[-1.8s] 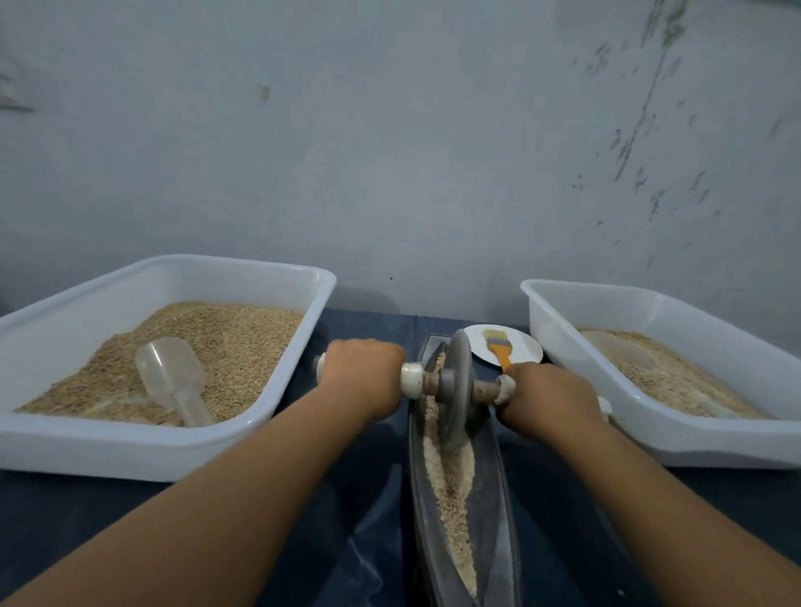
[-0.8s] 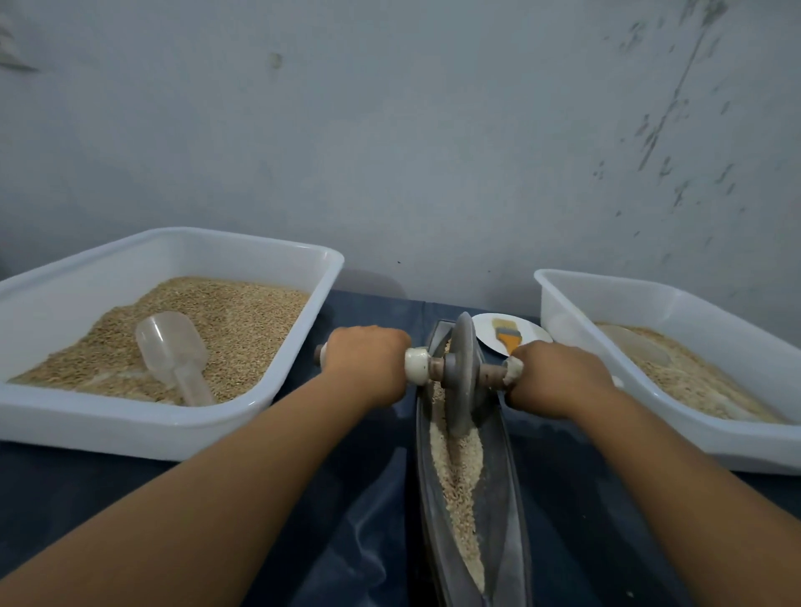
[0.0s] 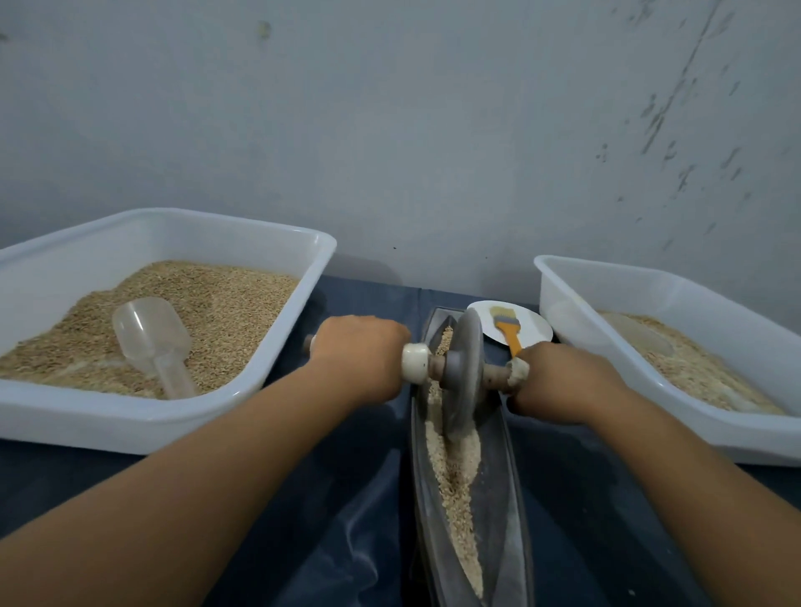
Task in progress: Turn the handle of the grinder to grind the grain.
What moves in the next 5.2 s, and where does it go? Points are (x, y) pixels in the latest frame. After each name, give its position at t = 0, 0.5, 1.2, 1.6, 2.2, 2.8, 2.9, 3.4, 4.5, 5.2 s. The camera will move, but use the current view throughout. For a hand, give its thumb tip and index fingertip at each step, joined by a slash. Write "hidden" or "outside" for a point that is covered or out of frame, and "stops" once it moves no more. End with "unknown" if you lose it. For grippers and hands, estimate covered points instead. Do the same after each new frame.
metal grinding wheel with axle handles: (464, 372) (465, 365) (472, 363) (460, 349) (459, 359) (469, 375) (469, 380) (468, 387) (469, 345) (454, 371)
left hand: (387, 371)/(394, 355) (398, 364)/(403, 349) (404, 353)/(410, 337) (403, 359)/(403, 341) (397, 363)/(403, 345) (404, 372)/(409, 351) (401, 376)/(407, 355) (401, 380)/(406, 362) (409, 343)/(418, 323) (392, 381)/(400, 362)
right hand: (516, 399)/(524, 393) (513, 388)/(522, 385) (507, 392)/(517, 389) (504, 382)/(513, 364) (508, 387)/(515, 377) (509, 417)/(517, 409) (509, 417)/(517, 409) (512, 416)/(522, 408) (500, 362)/(510, 362) (502, 382)/(512, 380)

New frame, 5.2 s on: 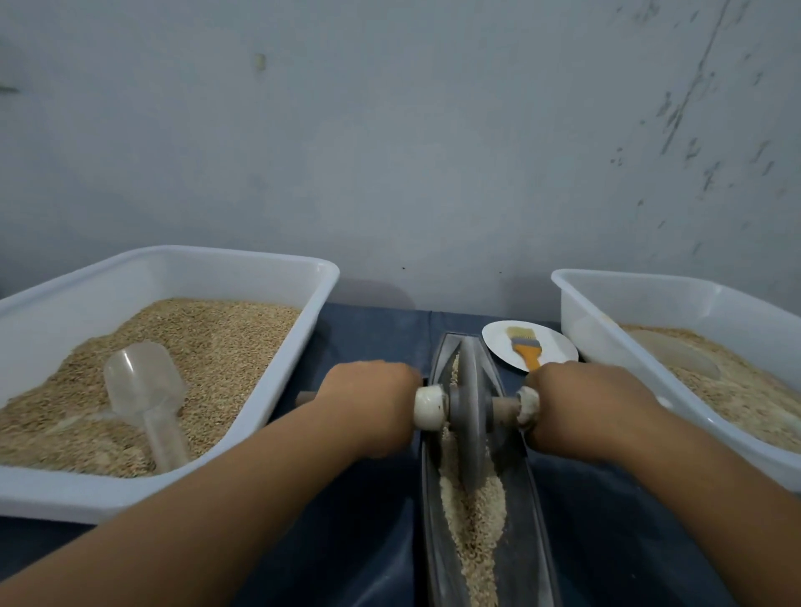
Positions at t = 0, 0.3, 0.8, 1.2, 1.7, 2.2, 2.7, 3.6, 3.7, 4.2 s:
metal grinding wheel with axle handles: (469, 409) (485, 375) (470, 385) (470, 369) (456, 372) (457, 380) (454, 385) (465, 369) (467, 382) (487, 494)
left hand: (401, 422)/(409, 402) (422, 370)/(429, 353) (411, 408)/(418, 385) (421, 377)/(424, 361) (420, 387)/(414, 371) (412, 396)/(414, 383) (407, 404)/(414, 389) (420, 383)/(419, 363) (413, 398)/(419, 377) (382, 512)/(408, 480)
right hand: (525, 420)/(536, 416) (522, 401)/(533, 396) (523, 392)/(533, 391) (520, 381)/(526, 376) (517, 375)/(528, 372) (528, 385)/(536, 378) (522, 392)/(525, 383) (522, 379)/(526, 374) (525, 399)/(520, 385) (568, 551)/(568, 523)

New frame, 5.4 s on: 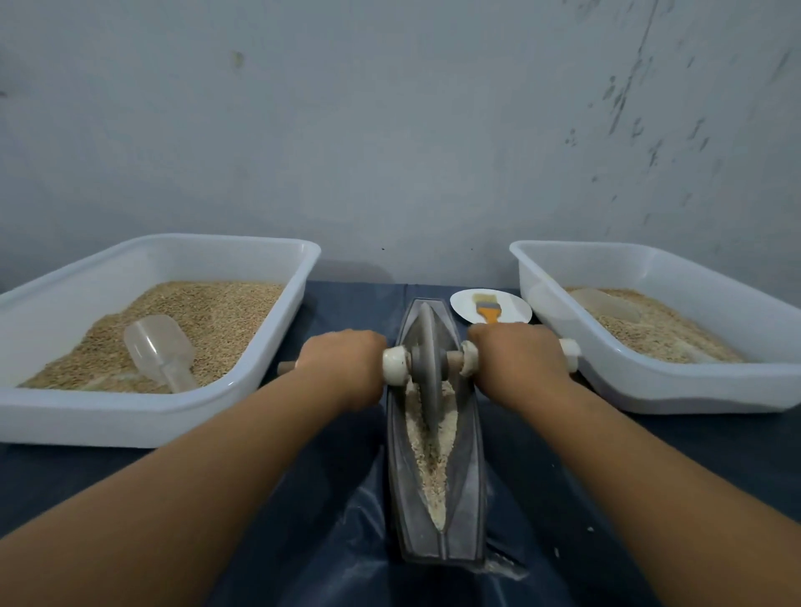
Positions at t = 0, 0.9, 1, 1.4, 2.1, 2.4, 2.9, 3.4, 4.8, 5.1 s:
metal grinding wheel with axle handles: (429, 364) (448, 392) (453, 414) (435, 374) (443, 394) (435, 385) (432, 388) (442, 384) (432, 349) (440, 336)
left hand: (372, 381)/(380, 366) (367, 376)/(372, 371) (345, 411)/(353, 401) (352, 376)/(353, 367) (347, 381)/(350, 376) (346, 386)/(350, 378) (345, 391)/(348, 383) (358, 376)/(363, 365) (369, 353)/(371, 342) (381, 338)/(380, 321)
right hand: (484, 360)/(479, 355) (516, 408)/(532, 405) (534, 436)/(550, 430) (522, 376)/(530, 375) (519, 403)/(531, 404) (507, 385)/(516, 382) (496, 389)/(508, 383) (495, 402)/(503, 394) (485, 354)/(489, 350) (474, 353)/(483, 349)

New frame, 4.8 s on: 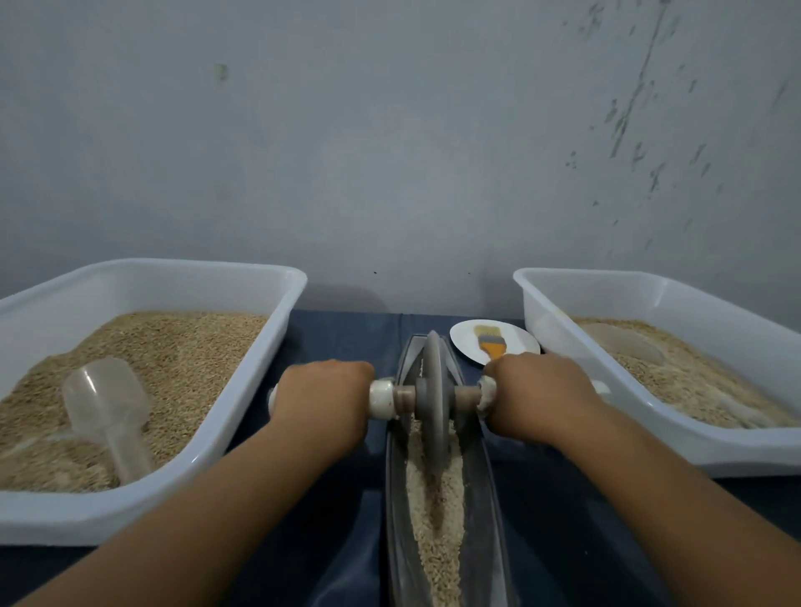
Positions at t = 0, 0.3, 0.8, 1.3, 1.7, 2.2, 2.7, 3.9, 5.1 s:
metal grinding wheel with axle handles: (434, 399) (443, 383) (440, 388) (446, 401) (438, 410) (450, 398) (451, 394) (450, 458) (450, 490)
left hand: (360, 405)/(363, 392) (374, 387)/(373, 366) (372, 398)/(373, 377) (368, 402)/(375, 386) (362, 411)/(369, 398) (378, 392)/(382, 373) (382, 388)/(382, 371) (358, 456)/(369, 437) (356, 480)/(354, 482)
right hand: (495, 405)/(499, 401) (481, 402)/(492, 399) (483, 404)/(490, 394) (490, 413)/(496, 409) (488, 417)/(494, 409) (491, 411)/(501, 408) (490, 404)/(507, 402) (513, 461)/(518, 459) (526, 492)/(544, 490)

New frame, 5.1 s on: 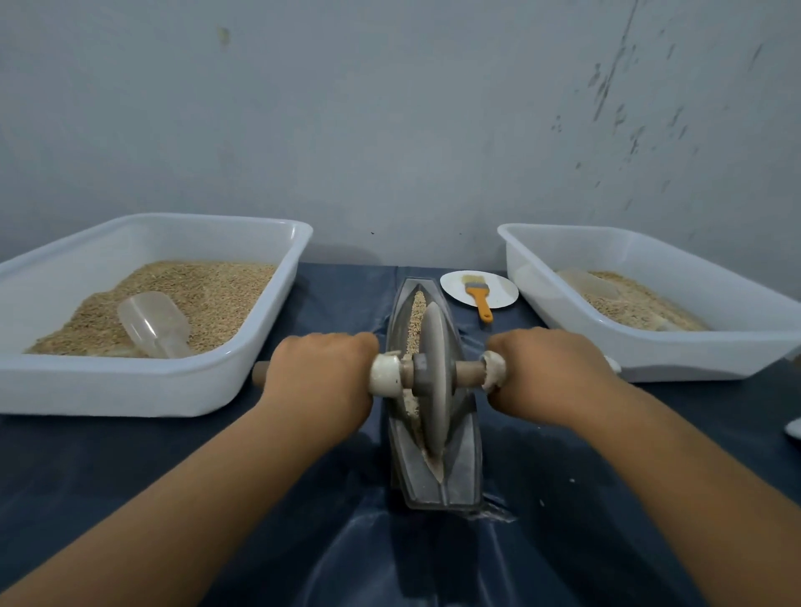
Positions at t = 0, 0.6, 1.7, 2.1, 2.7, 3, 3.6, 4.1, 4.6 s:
metal grinding wheel with axle handles: (434, 375) (449, 387) (441, 397) (430, 353) (434, 337) (430, 381) (429, 325) (439, 326) (435, 337)
left hand: (362, 370)/(361, 366) (358, 390)/(365, 375) (346, 400)/(347, 389) (360, 341)/(361, 339) (365, 328)/(367, 320) (338, 386)/(342, 378) (363, 326)/(362, 311) (368, 327)/(370, 308) (360, 332)/(365, 319)
right hand: (493, 380)/(505, 374) (504, 392)/(525, 396) (513, 402)/(536, 402) (490, 346)/(497, 349) (485, 336)/(489, 337) (513, 397)/(515, 385) (482, 320)/(489, 323) (485, 330)/(494, 335) (484, 339)/(495, 338)

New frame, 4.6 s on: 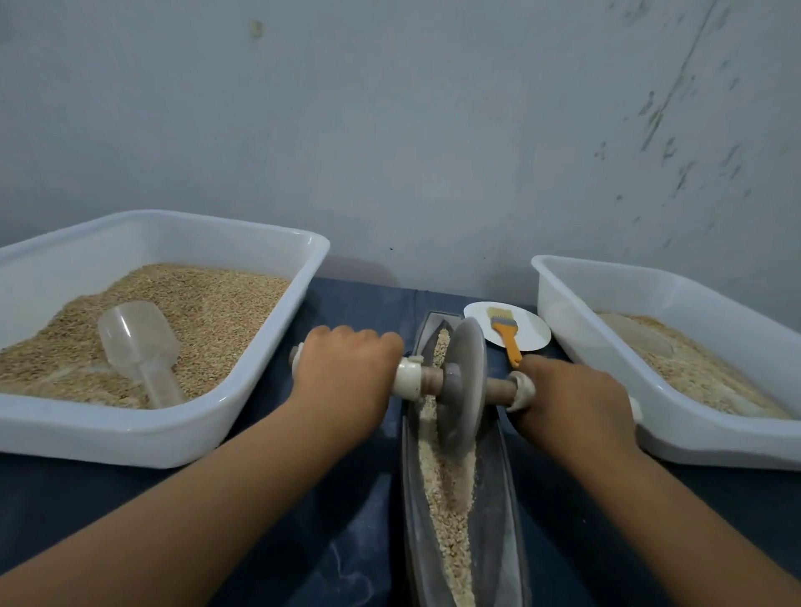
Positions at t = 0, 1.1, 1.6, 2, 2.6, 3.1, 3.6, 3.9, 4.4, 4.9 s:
metal grinding wheel with axle handles: (462, 387) (456, 357) (459, 361) (462, 357) (459, 364) (464, 359) (465, 404) (466, 445) (460, 403) (463, 392)
left hand: (375, 373)/(382, 360) (391, 358)/(388, 341) (391, 363)/(391, 345) (392, 363)/(395, 343) (391, 368)/(396, 348) (393, 359)/(397, 339) (378, 394)/(390, 380) (368, 433)/(383, 422) (380, 397)/(388, 386) (389, 388)/(395, 374)
right hand: (517, 393)/(532, 395) (499, 362)/(512, 362) (496, 370)/(516, 373) (494, 379)/(513, 377) (496, 382)/(511, 377) (491, 377)/(508, 376) (513, 426)/(526, 422) (536, 467)/(551, 463) (518, 420)/(525, 419) (510, 408)/(521, 406)

